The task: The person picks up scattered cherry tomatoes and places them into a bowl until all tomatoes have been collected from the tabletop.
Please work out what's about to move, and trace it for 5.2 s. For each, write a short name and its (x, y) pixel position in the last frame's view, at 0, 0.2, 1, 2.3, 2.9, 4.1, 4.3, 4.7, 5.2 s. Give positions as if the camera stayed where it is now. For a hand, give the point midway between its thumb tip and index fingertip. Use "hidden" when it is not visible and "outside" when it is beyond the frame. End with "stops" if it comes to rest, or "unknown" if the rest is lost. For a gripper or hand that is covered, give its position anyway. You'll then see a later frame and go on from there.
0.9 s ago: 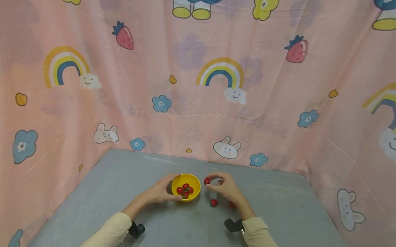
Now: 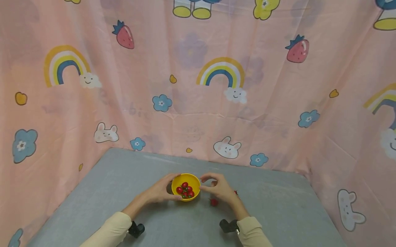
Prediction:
red cherry tomato: (237, 200) (237, 200) (237, 200) (237, 200) (237, 200) (243, 195) (243, 195) (238, 191) (229, 185)
right hand: (206, 182) (210, 183) (236, 187) (241, 199) (241, 200) (246, 195) (246, 194) (242, 191) (234, 186)

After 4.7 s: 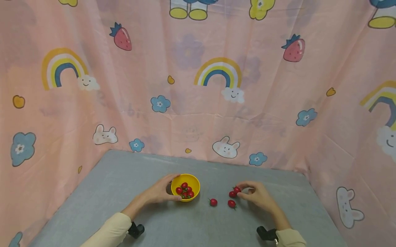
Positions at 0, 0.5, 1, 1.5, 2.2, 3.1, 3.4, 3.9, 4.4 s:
red cherry tomato: (238, 190) (228, 185) (219, 183) (211, 180) (203, 181) (193, 189) stops
right hand: (241, 190) (233, 186) (224, 183) (216, 180) (208, 181) (208, 181) (221, 183) (235, 187) (236, 189)

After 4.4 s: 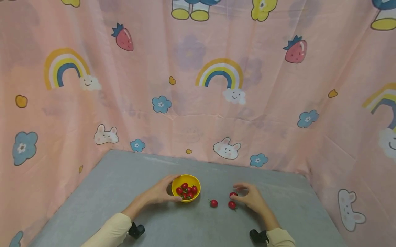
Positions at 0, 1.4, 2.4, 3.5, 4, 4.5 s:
red cherry tomato: (233, 196) (236, 191) (227, 185) (211, 180) (203, 180) (193, 177)
right hand: (237, 190) (240, 190) (231, 184) (215, 180) (207, 179) (198, 176)

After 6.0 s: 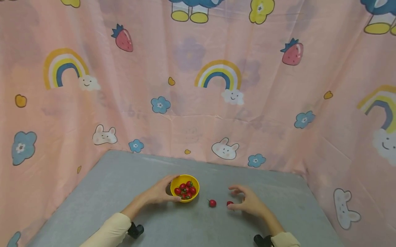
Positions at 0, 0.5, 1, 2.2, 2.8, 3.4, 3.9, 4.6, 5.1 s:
red cherry tomato: (230, 204) (230, 204) (231, 201) (226, 193) (212, 184) (203, 184) (195, 184) (185, 192) (185, 192)
right hand: (233, 195) (233, 201) (235, 201) (230, 192) (216, 183) (207, 184) (199, 183) (206, 185) (217, 196)

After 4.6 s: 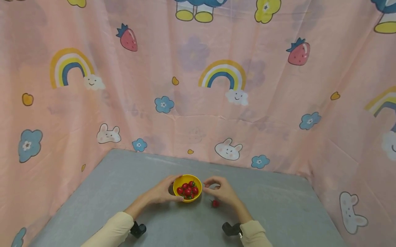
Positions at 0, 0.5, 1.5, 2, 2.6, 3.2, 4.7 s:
red cherry tomato: (215, 204) (215, 204) (215, 204) (217, 200) (224, 197) (225, 191) (200, 180)
right hand: (209, 186) (219, 197) (218, 204) (221, 200) (228, 196) (229, 191) (204, 179)

